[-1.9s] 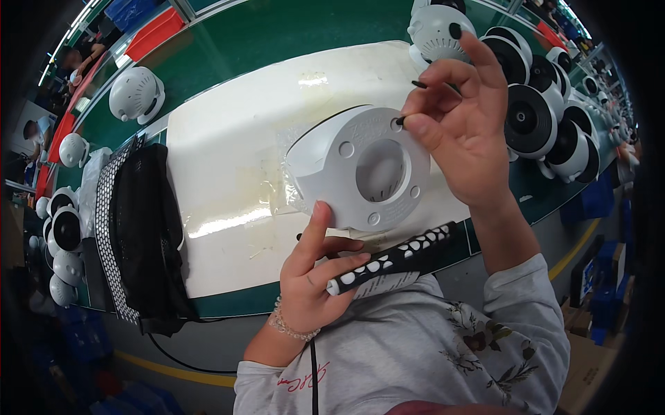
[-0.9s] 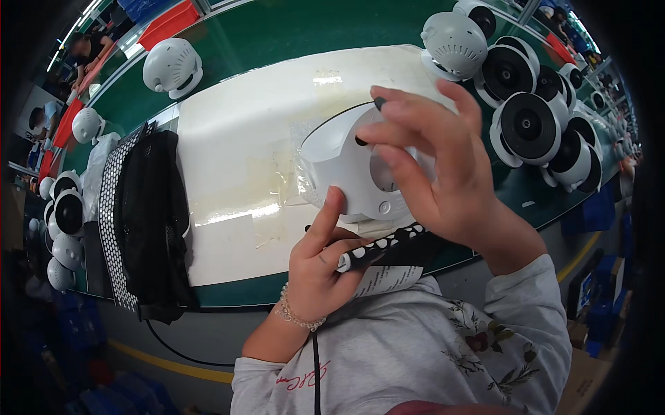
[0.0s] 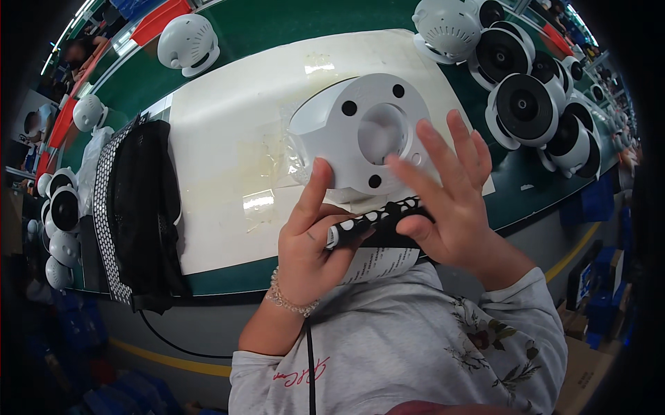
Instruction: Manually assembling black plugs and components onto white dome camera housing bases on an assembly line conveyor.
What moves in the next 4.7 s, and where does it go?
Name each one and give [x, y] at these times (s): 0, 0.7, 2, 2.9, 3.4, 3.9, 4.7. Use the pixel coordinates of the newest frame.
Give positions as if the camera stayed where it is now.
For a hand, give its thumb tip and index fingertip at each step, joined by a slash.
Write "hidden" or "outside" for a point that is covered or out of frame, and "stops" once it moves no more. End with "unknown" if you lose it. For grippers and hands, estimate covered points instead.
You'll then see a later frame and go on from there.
white dome camera housing: [361, 136] [359, 137] outside outside stops
white dome camera housing: [188, 44] [188, 44] [188, 44] [290, 2] [354, 128] [359, 126] [359, 126]
folded sheet of black adhesive pads: [376, 228] [387, 226] [329, 236] [331, 230] [357, 243] [349, 253] [346, 265]
left hand: [360, 233]/[351, 221] [349, 232]/[358, 214] [302, 255]/[297, 225] [304, 244]/[295, 228] [326, 259]/[316, 245] [339, 258]/[329, 255] [348, 268]/[340, 259]
right hand: [400, 206]/[402, 181] [423, 161]/[428, 157] [336, 14]/[337, 10] outside [403, 109]/[397, 89] [394, 244]/[392, 240] [366, 274]/[358, 275]

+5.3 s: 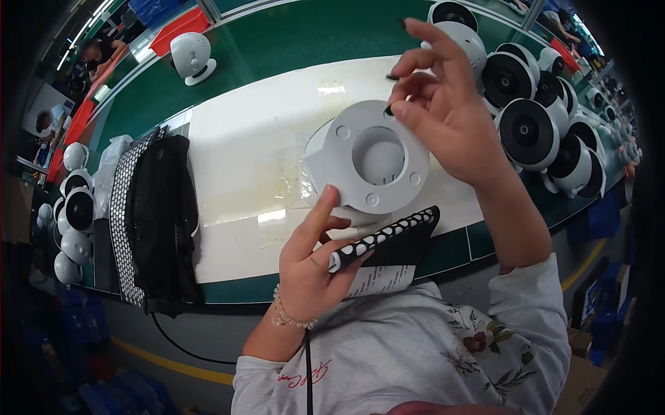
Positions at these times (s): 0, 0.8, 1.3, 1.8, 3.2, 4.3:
white dome camera housing: [367, 158] [355, 166] [359, 163] [360, 159] [368, 162] [386, 15]
folded sheet of black adhesive pads: [388, 244] [387, 241] [383, 245] [379, 241] [383, 238] [339, 253]
small round black pad: [392, 77] [347, 136] [346, 135] [346, 135] [346, 135] hidden
small round black pad: [403, 23] [345, 66] [366, 123] [381, 195] [370, 203] hidden
left hand: [359, 250]/[354, 239] [360, 249]/[350, 238] [362, 250]/[353, 237] [360, 245]/[357, 230] [356, 241]/[345, 226] [317, 268]/[301, 259]
right hand: [406, 108]/[414, 26] [365, 133]/[346, 62] [392, 176]/[368, 144] [386, 203]/[385, 197] [433, 205]/[431, 179] [369, 49]/[374, 47]

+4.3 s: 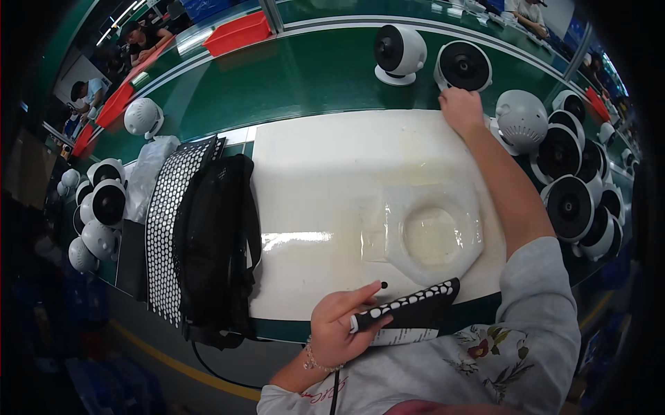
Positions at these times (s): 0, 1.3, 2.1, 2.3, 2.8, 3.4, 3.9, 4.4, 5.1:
white dome camera housing: [463, 67] [580, 121] stops
white dome camera housing: [399, 52] [399, 52] [399, 52] [399, 52] [399, 52] [443, 236] [443, 236] [445, 235] [448, 229]
folded sheet of black adhesive pads: [408, 308] [424, 319] [431, 319] [433, 321] [436, 321] [449, 300] [446, 302] [443, 302] [439, 301]
small round black pad: hidden hidden hidden hidden hidden [499, 197] [468, 223] [461, 211] [461, 211]
small round black pad: hidden hidden hidden hidden hidden [524, 193] [489, 180] [470, 241] [450, 273]
left hand: [384, 318]/[373, 310] [403, 321]/[393, 302] [400, 321]/[391, 319] [404, 325]/[393, 327] [406, 325]/[401, 323] [417, 307]/[420, 299] [412, 304]/[422, 293] [423, 304]/[416, 297] [423, 302]/[420, 296]
right hand: [442, 98]/[446, 97] [483, 308]/[490, 285] [477, 309]/[490, 308] [476, 309]/[490, 300] [471, 318]/[495, 314] [507, 231]/[533, 196] [484, 230]/[506, 181] [480, 266]/[482, 252] [465, 305]/[469, 283]

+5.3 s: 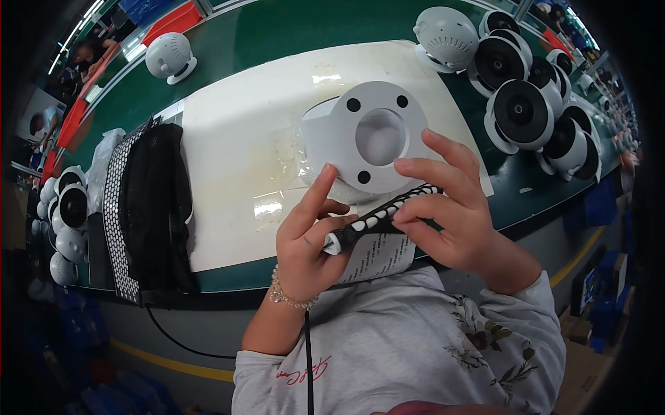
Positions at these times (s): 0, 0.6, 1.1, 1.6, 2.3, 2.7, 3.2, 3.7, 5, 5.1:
white dome camera housing: [365, 139] [366, 138] [369, 107] [346, 5] [387, 9] stops
white dome camera housing: [169, 57] [169, 57] [169, 57] [169, 57] [211, 18] [297, 49] [364, 132] stops
folded sheet of black adhesive pads: [378, 220] [380, 214] [363, 233] [306, 243] [294, 240] [322, 264] [371, 240] [353, 242] [358, 237] [381, 233]
small round black pad: [402, 101] [402, 101] [351, 57] hidden hidden hidden hidden hidden hidden hidden
left hand: [358, 227]/[348, 221] [356, 221]/[348, 214] [334, 245]/[318, 241] [285, 262]/[271, 251] [275, 257]/[262, 238] [299, 272]/[287, 267] [343, 255]/[336, 249] [338, 250]/[330, 239] [350, 250]/[342, 238] [351, 245]/[343, 235]
right hand: [409, 217]/[409, 211] [428, 175]/[426, 152] [363, 61]/[358, 50] [329, 35]/[332, 36] [244, 48]/[244, 37] [361, 24]/[354, 28] [423, 206]/[427, 163] [393, 233]/[399, 217] [411, 240]/[424, 238] [427, 151]/[450, 94]

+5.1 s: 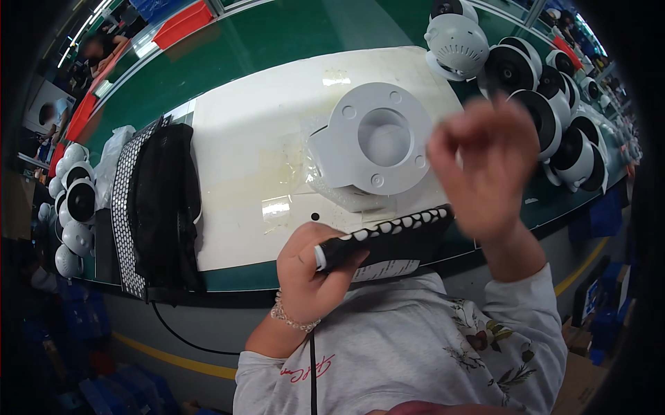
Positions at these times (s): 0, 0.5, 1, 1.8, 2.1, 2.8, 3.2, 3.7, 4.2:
folded sheet of black adhesive pads: [387, 241] [396, 223] [400, 223] [393, 226] [397, 222] [391, 226] [388, 227] [385, 227] [395, 230]
small round black pad: hidden [389, 66] [365, 104] [354, 115] stops
small round black pad: hidden [407, 20] [355, 33] [334, 38] [327, 40] [381, 183] stops
left hand: [356, 251]/[350, 241] [364, 232]/[364, 218] [366, 234]/[367, 219] [366, 230]/[366, 214] [364, 229]/[365, 214] [365, 229]/[366, 213] [364, 227]/[364, 213] [362, 231]/[367, 215] [362, 235]/[371, 219]
right hand: [434, 163]/[459, 110] [414, 102]/[403, 35] [381, 109]/[364, 38] [399, 150]/[393, 100] [360, 113]/[346, 43] [396, 179]/[398, 177] [396, 180]/[396, 181] [398, 218]/[401, 189] [418, 215]/[426, 209]

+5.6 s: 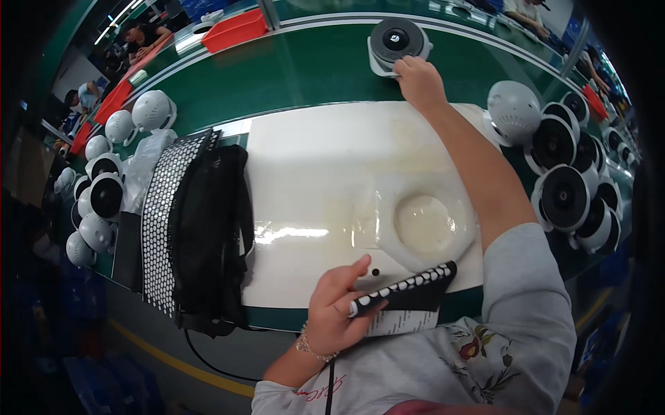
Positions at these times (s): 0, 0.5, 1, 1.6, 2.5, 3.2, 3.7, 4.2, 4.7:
white dome camera housing: [398, 47] [429, 58] stops
white dome camera housing: [513, 112] [510, 107] [508, 156] [440, 215] stops
folded sheet of black adhesive pads: [405, 292] [399, 289] [394, 288] [409, 301] [417, 305] [417, 310] [442, 290] [448, 288] [448, 286]
small round black pad: hidden hidden hidden hidden hidden hidden [491, 166] [497, 159] [457, 195]
left hand: [378, 299]/[370, 294] [371, 298]/[365, 288] [366, 296]/[363, 278] [383, 306]/[375, 290] [388, 309]/[376, 310] [390, 313]/[387, 310] [415, 297]/[413, 282] [412, 294]/[414, 284] [418, 293]/[418, 282]
right hand: [398, 78]/[400, 75] [455, 132]/[470, 113] [525, 144]/[525, 134] [477, 280]/[476, 243] [465, 293]/[474, 282] [454, 311]/[470, 320] [491, 201]/[517, 136] [499, 214]/[513, 170] [468, 202]/[478, 142]

